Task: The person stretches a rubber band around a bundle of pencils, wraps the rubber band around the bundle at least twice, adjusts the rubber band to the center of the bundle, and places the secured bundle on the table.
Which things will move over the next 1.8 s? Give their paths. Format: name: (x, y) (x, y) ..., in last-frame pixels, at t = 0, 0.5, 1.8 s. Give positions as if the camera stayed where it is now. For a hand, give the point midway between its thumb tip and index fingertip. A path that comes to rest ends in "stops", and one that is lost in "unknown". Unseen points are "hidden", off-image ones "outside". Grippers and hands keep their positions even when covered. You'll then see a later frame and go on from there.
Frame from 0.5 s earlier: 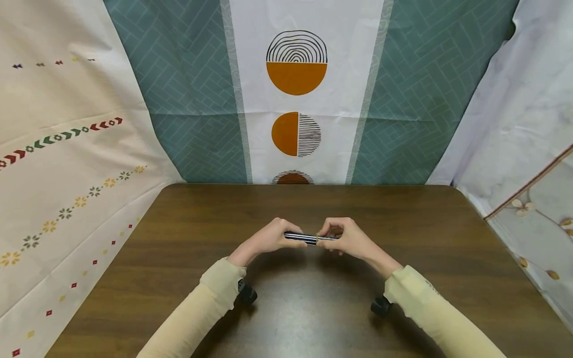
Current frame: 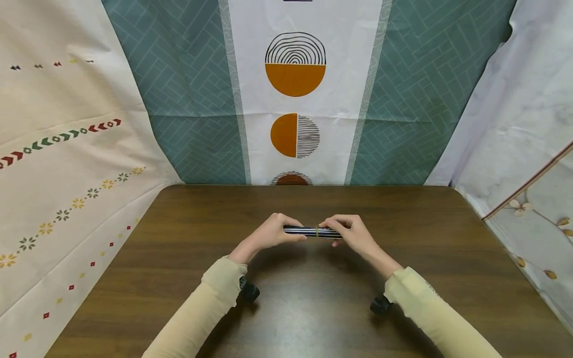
left hand: (304, 238) (306, 235) (288, 224)
right hand: (323, 222) (328, 221) (337, 220)

